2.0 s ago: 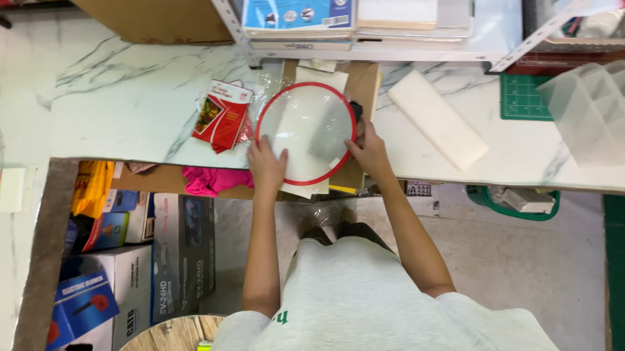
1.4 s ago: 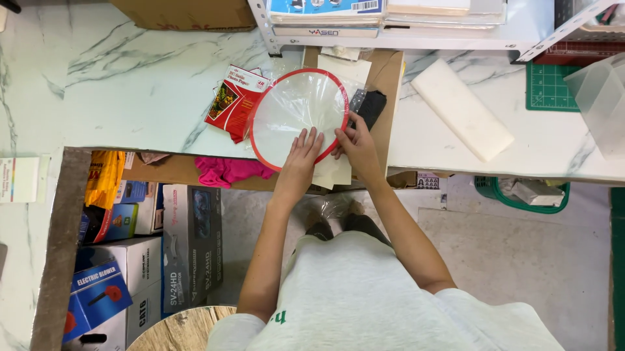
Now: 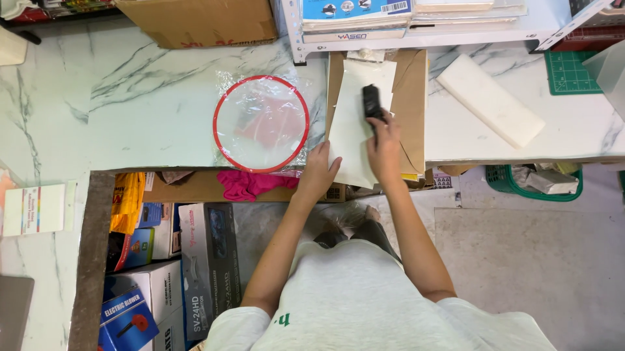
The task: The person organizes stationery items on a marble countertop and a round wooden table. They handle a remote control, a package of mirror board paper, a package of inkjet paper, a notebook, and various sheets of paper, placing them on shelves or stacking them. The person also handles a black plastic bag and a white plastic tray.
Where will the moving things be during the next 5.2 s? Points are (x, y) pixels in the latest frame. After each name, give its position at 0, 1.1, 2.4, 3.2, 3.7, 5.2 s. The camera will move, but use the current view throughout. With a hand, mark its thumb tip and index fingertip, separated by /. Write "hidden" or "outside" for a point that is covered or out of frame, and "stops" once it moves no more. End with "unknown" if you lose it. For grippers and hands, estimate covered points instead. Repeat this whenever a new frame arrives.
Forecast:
folded black plastic bag: (373, 107) (340, 119) stops
clipboard stack with white sheets and brown envelope: (374, 119) (385, 120) (548, 109) (559, 107) stops
mirror board paper pack: (410, 177) (410, 177) (410, 177) (413, 116) (470, 117) outside
left hand: (340, 159)/(328, 142) (361, 158)/(348, 135) (486, 145)/(479, 134) (368, 153)/(348, 144) (398, 156)/(392, 140) (372, 32)/(375, 16)
right hand: (374, 137)/(371, 120) (419, 134)/(447, 130) (556, 119)/(597, 93) (426, 141)/(442, 119) (507, 132)/(491, 108) (413, 27)/(414, 11)

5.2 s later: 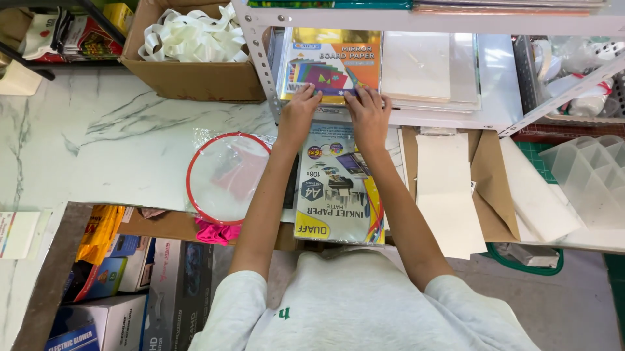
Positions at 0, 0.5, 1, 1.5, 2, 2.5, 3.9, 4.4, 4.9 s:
mirror board paper pack: (330, 60) (329, 53) (330, 73) stops
inkjet paper pack: (340, 183) (340, 183) (340, 176) (346, 185) (352, 198) (367, 215) (331, 81) (327, 54) (332, 49)
left hand: (318, 105)/(322, 93) (316, 96)/(321, 84) (314, 176)/(306, 162) (318, 168)/(306, 164) (333, 169)/(329, 155) (352, 163)/(350, 149) (296, 119)/(300, 111) (296, 98)/(298, 93) (299, 99)/(302, 78)
right hand: (350, 106)/(350, 94) (349, 96)/(348, 82) (374, 172)/(395, 157) (378, 183)/(389, 182) (393, 173)/(408, 149) (423, 202)/(420, 194) (391, 132)/(385, 130) (393, 97)/(389, 94) (389, 78)/(384, 76)

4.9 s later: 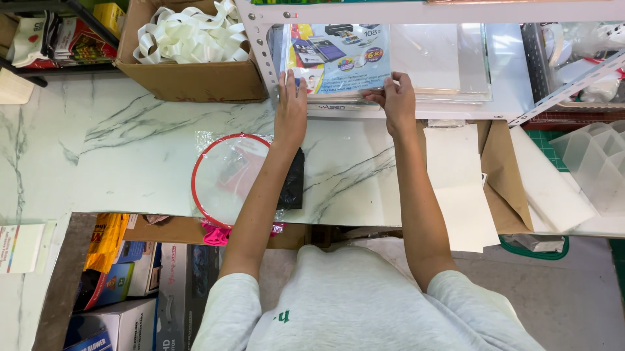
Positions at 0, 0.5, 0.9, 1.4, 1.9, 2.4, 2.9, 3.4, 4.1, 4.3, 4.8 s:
inkjet paper pack: (338, 54) (337, 45) (330, 51) (330, 48) (324, 51) (348, 62) (349, 69) (349, 74) (352, 73) (352, 74) (341, 58)
left hand: (298, 101)/(301, 79) (299, 87)/(306, 68) (304, 102)/(310, 81) (298, 106)/(279, 85) (288, 102)/(273, 91) (315, 116)/(318, 105) (317, 123)/(317, 117) (316, 127)/(316, 118) (307, 119)/(313, 118) (287, 114)/(305, 114) (291, 90)/(293, 91)
right hand: (390, 76)/(385, 73) (383, 74)/(390, 69) (355, 94)/(356, 75) (377, 79)/(385, 74) (363, 68)/(375, 78) (393, 92)/(393, 99) (380, 131)/(392, 134) (377, 136)/(387, 134) (389, 131)/(395, 129) (398, 128)/(388, 128) (389, 87)/(385, 86)

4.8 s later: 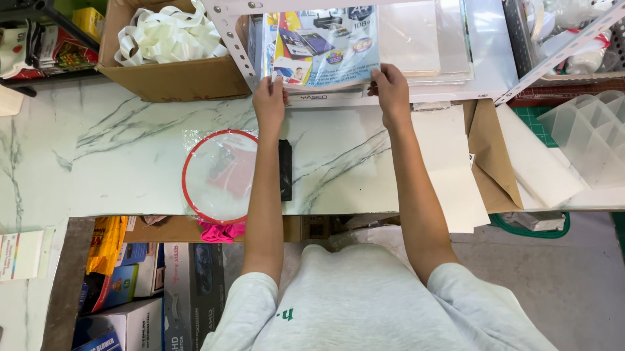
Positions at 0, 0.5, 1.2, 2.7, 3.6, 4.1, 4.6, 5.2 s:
left hand: (279, 78)/(281, 80) (290, 78)/(285, 59) (293, 86)/(298, 69) outside outside outside outside outside
right hand: (376, 69)/(371, 68) (364, 63)/(364, 70) (366, 68)/(371, 55) outside outside outside outside outside

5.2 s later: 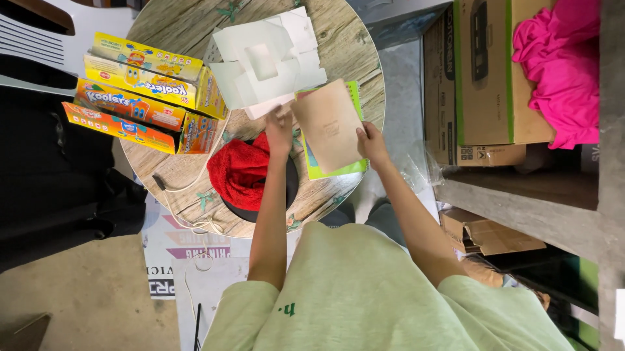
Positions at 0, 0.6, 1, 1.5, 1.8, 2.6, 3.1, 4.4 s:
brown notebook: (329, 126) (331, 129) (328, 133) (342, 136) (414, 140) outside outside hidden
lime green spiral notebook: (338, 156) (341, 161) (341, 163) (348, 165) (415, 174) outside outside outside
left hand: (291, 115)/(281, 105) (312, 145)/(303, 127) (316, 147)/(305, 137) (326, 143)/(317, 125) (387, 143)/(379, 122) outside outside unknown
right hand: (355, 130)/(353, 126) (354, 142)/(363, 128) (348, 142)/(371, 129) (356, 154)/(368, 138) (427, 158)/(445, 142) outside outside outside

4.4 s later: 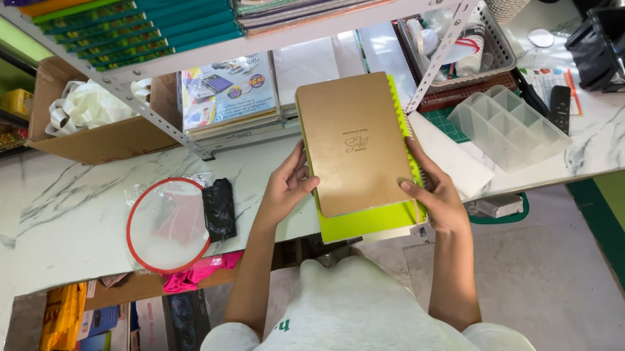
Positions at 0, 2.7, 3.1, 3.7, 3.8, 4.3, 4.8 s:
brown notebook: (353, 144) hidden outside outside hidden hidden hidden
lime green spiral notebook: (373, 200) hidden hidden (315, 1) (315, 1) hidden hidden

